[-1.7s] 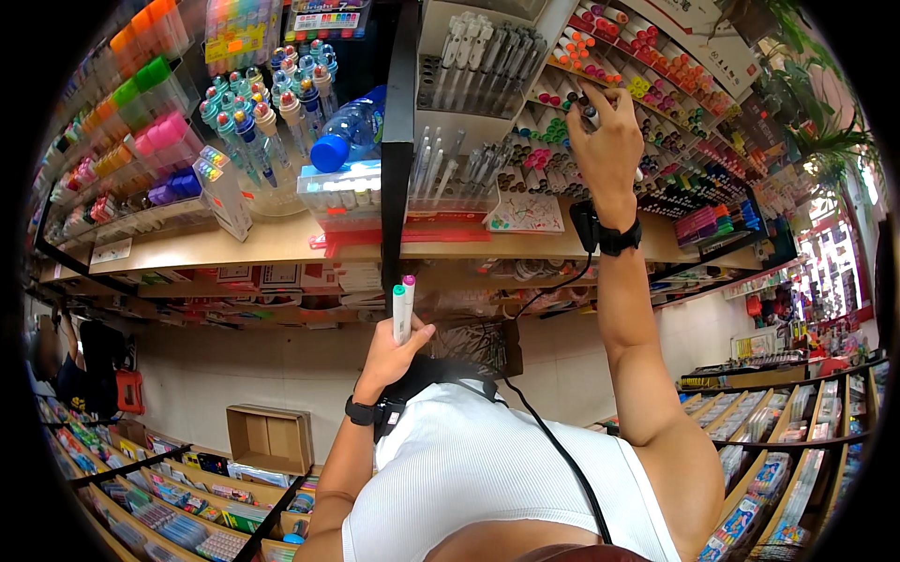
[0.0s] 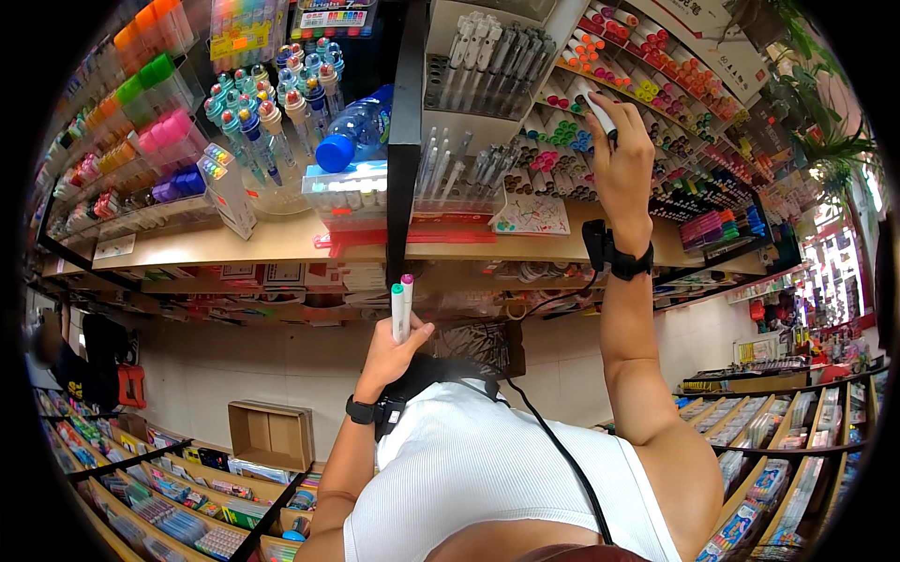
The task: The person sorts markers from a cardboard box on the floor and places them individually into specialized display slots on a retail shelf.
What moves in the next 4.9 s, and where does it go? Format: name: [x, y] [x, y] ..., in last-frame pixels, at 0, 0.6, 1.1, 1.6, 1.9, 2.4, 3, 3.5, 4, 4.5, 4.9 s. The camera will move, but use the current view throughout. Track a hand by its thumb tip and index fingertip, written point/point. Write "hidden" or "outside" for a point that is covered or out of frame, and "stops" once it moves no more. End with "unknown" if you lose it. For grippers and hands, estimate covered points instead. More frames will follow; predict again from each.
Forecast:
white marker with dark cap: [600, 115] [594, 104] [585, 96] hidden hidden hidden hidden hidden hidden hidden hidden
pair of white markers with teal and magenta caps: [402, 309] [402, 308] [404, 308] [407, 306] [422, 305] [431, 318] [449, 346] [516, 342] [579, 320] [723, 233] [719, 184]
left hand: [429, 327]/[423, 337] [431, 326]/[424, 336] [432, 326]/[425, 335] [435, 325]/[427, 335] [447, 327]/[439, 335] [455, 337]/[449, 338] [465, 360]/[462, 356] [514, 354]/[507, 347] [559, 328]/[552, 315] [573, 322]/[569, 307] [554, 326]/[547, 313]
right hand: [590, 114]/[592, 96] [581, 127]/[613, 112] [553, 140]/[588, 106] [553, 139]/[584, 107] [477, 272]/[470, 235] [445, 311]/[436, 290] [472, 346]/[464, 328] [545, 348]/[542, 331] [616, 336]/[618, 319] [729, 261]/[739, 250] [722, 214]/[730, 200]

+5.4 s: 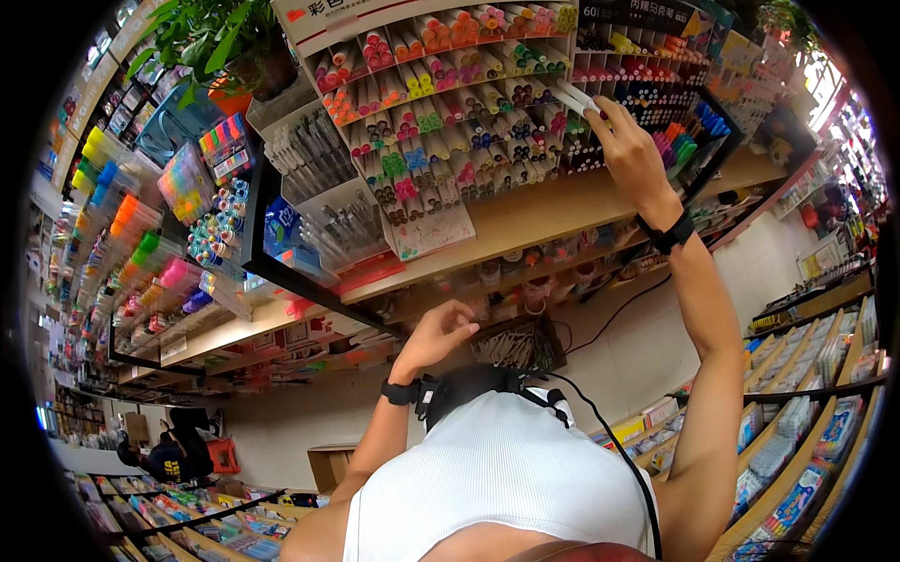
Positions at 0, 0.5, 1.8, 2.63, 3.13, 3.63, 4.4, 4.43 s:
pair of white markers with teal and magenta caps: [577, 100] [564, 93] [561, 86] hidden hidden hidden hidden hidden
left hand: [476, 327]/[471, 320] [472, 323]/[467, 317] [460, 330]/[457, 323] [460, 334]/[458, 329] [454, 335]/[451, 330] [462, 352]/[461, 346] [485, 400]/[478, 396] [484, 402]/[478, 397]
right hand: [611, 134]/[597, 109] [597, 121]/[580, 99] [569, 98]/[561, 83] [565, 105]/[568, 78] [568, 116]/[579, 85] [608, 304]/[630, 288] [534, 447]/[544, 444] [534, 446]/[543, 444]

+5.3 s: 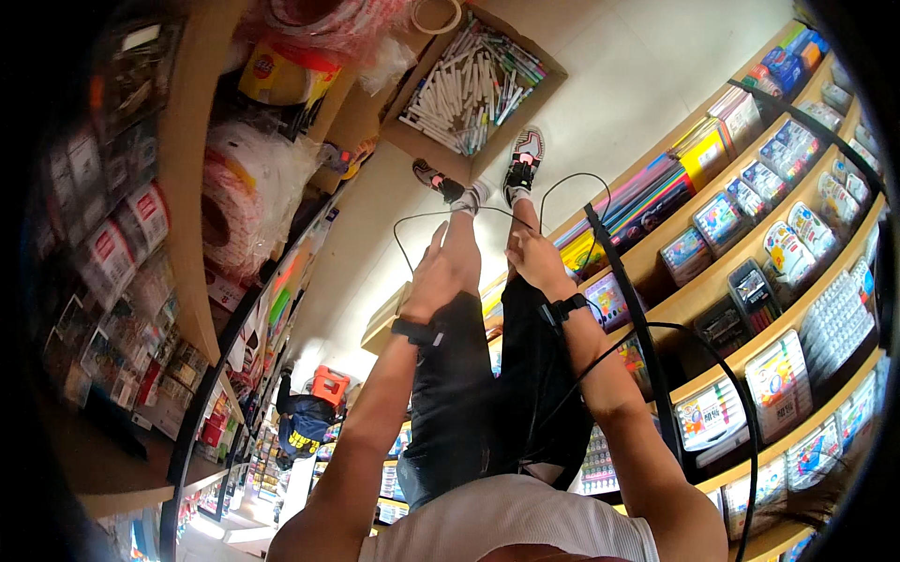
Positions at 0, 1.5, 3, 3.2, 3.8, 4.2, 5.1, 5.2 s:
white marker with brown cap: hidden hidden [469, 182] [452, 208] [290, 215] hidden hidden hidden
left hand: [463, 269]/[453, 233] [466, 159]/[463, 140] [466, 184]/[477, 170] [446, 207]/[450, 185] [279, 227]/[292, 200] unknown
right hand: [508, 251]/[517, 236] [502, 174]/[505, 168] [587, 199]/[591, 199] [579, 201]/[582, 200] [622, 117]/[624, 105] unknown

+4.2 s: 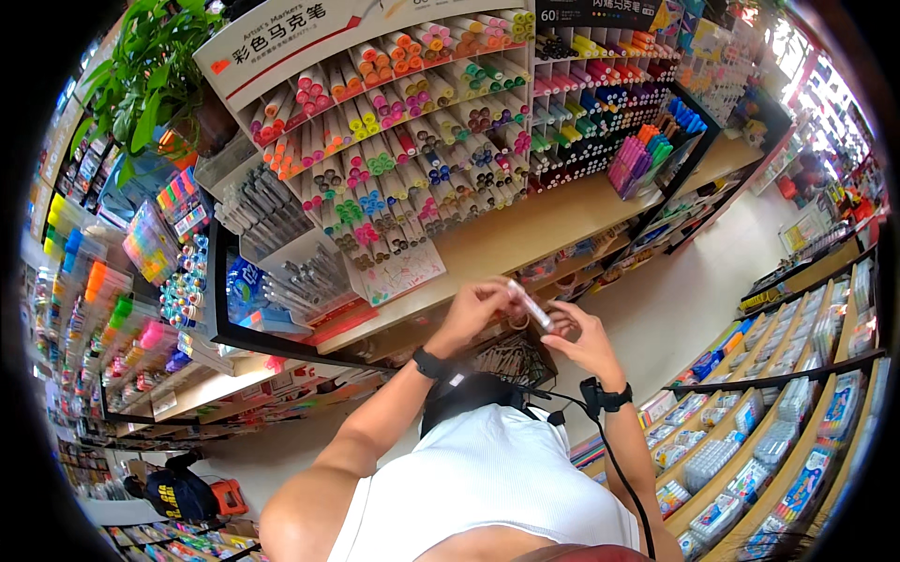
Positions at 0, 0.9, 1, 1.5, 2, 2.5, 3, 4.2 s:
white marker with brown cap: [532, 306] [553, 150] [548, 143] [542, 125] [535, 122] stops
left hand: [510, 292]/[520, 297] [504, 263]/[501, 264] [504, 262]/[501, 263] [502, 264]/[500, 265] [503, 263]/[501, 267] [502, 263]/[502, 267] [502, 263]/[502, 265] [494, 259]/[494, 264]
right hand: [548, 334]/[553, 307] [571, 174]/[580, 160] [563, 162]/[571, 149] [546, 133]/[552, 121] [533, 126]/[538, 114] [528, 120]/[537, 111] [527, 132]/[543, 115] [536, 138]/[545, 125]

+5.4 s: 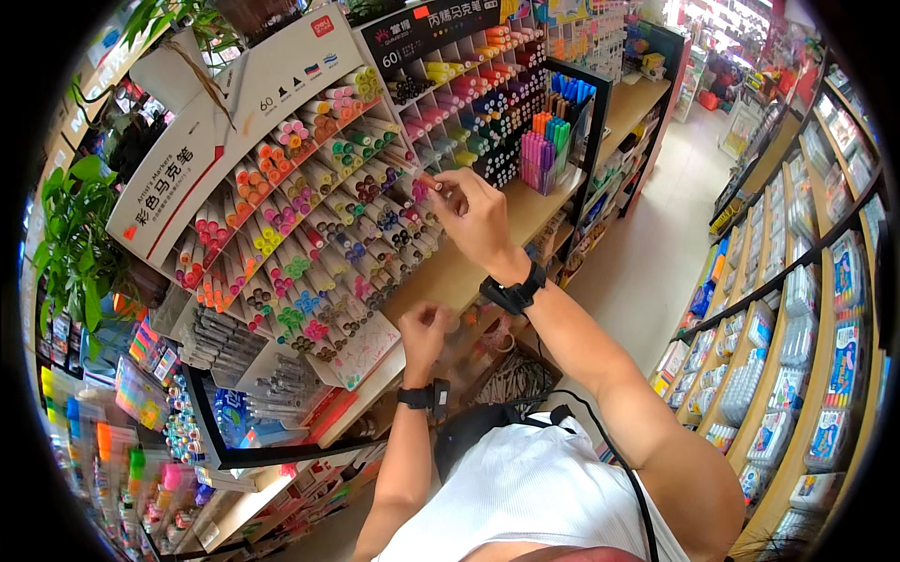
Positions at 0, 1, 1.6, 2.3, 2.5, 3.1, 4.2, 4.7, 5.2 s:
white marker with brown cap: [425, 180] [415, 168] [393, 153] hidden hidden hidden hidden hidden hidden
left hand: [442, 305]/[445, 309] [444, 305]/[446, 308] [449, 303]/[449, 306] [453, 302]/[451, 304] [449, 305]/[446, 303] [462, 310]/[459, 303] [404, 211]/[398, 186] [397, 217]/[383, 192] [498, 382]/[505, 346]
right hand: [436, 193]/[440, 179] [425, 177]/[424, 162] [409, 165]/[403, 148] [549, 316]/[551, 294] [579, 376]/[582, 364] [588, 456]/[589, 455] [585, 430]/[582, 434] [581, 426]/[579, 430] [582, 423]/[578, 426]

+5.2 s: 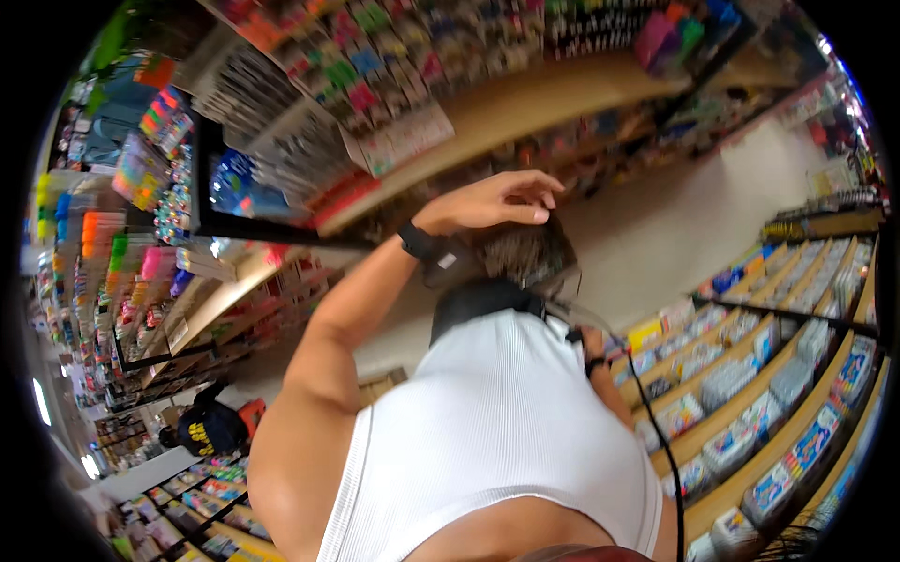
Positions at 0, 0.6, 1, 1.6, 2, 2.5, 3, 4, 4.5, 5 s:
left hand: [544, 219]/[562, 189] [491, 302]/[493, 292] [485, 303]/[499, 283] [478, 299]/[493, 278] [468, 306]/[490, 281] [447, 348]/[471, 288] [423, 370]/[433, 305] [403, 413]/[413, 381] [415, 433]/[418, 424] [412, 424]/[415, 413]

